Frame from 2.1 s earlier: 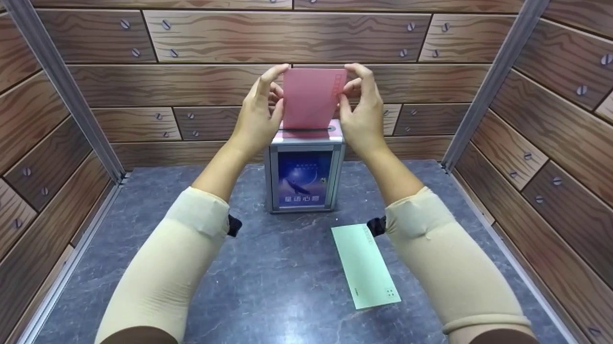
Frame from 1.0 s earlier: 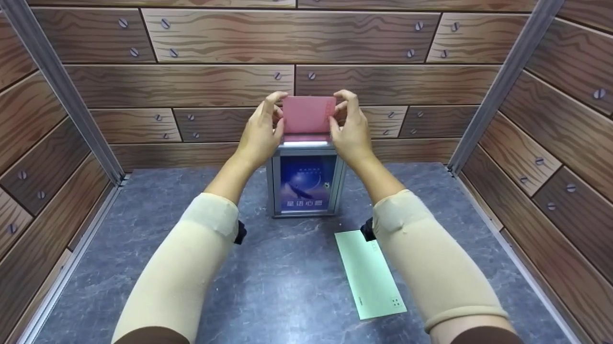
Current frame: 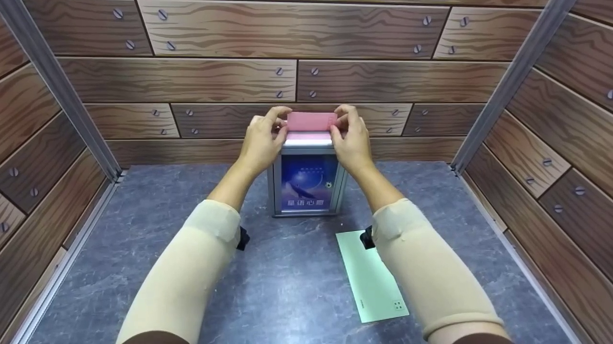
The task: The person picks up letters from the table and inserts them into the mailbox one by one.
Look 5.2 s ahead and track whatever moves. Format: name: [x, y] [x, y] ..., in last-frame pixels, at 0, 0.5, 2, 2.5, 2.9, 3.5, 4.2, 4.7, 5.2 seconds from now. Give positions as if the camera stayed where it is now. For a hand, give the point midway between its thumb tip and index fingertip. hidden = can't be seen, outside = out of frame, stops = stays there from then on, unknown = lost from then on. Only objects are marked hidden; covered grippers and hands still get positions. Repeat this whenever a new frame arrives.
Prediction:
left hand: [298, 126] [298, 127] [286, 154] [283, 187] [324, 222] [348, 243] [351, 248] stops
right hand: [343, 126] [343, 129] [367, 167] [389, 202] [400, 228] [403, 270] [402, 295] stops

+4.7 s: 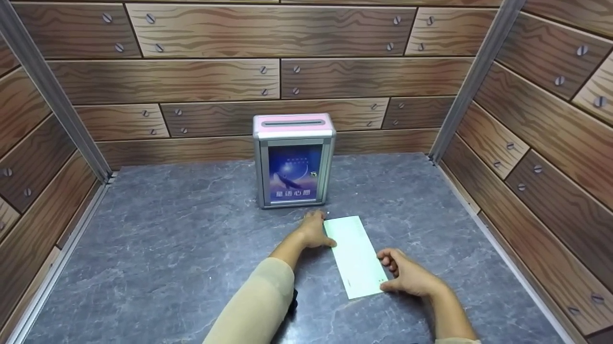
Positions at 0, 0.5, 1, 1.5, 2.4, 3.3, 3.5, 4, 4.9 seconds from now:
light green envelope: [355, 255] [354, 255] [353, 255] [352, 253] [352, 252] [346, 244] [342, 239] [333, 230] [323, 230]
left hand: [339, 233] [339, 235] [336, 233] [335, 230] [334, 228] [328, 217] [324, 208] [316, 200] [310, 198]
right hand: [385, 275] [384, 274] [383, 272] [382, 270] [382, 271] [375, 263] [371, 257] [363, 250] [353, 209]

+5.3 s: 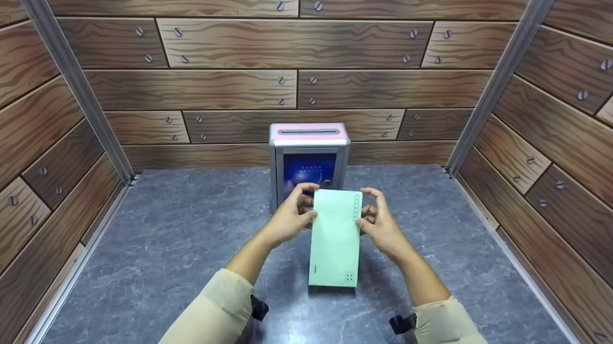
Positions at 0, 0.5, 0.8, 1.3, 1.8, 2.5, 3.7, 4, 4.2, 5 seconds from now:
light green envelope: [335, 238] [331, 227] [331, 223] [328, 213] [325, 205] [321, 198] [319, 167] [319, 155] [318, 144] [316, 107]
left hand: [326, 204] [322, 196] [321, 193] [315, 186] [314, 181] [309, 175] [307, 151] [306, 141] [304, 131] [300, 103]
right hand: [366, 208] [361, 200] [359, 195] [357, 186] [356, 180] [353, 174] [352, 150] [353, 141] [353, 131] [352, 103]

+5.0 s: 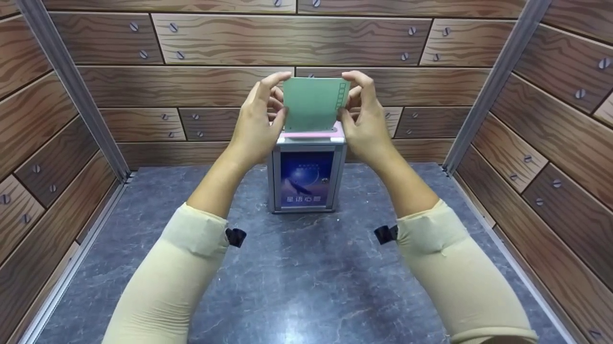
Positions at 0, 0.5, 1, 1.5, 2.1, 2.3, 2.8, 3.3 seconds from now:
light green envelope: [313, 104] [313, 104] [311, 111] [307, 118] [307, 122] [306, 123] stops
left hand: [297, 100] [299, 100] [297, 109] [294, 119] [295, 125] [295, 126] stops
right hand: [350, 101] [349, 101] [343, 108] [337, 117] [335, 123] [334, 125] stops

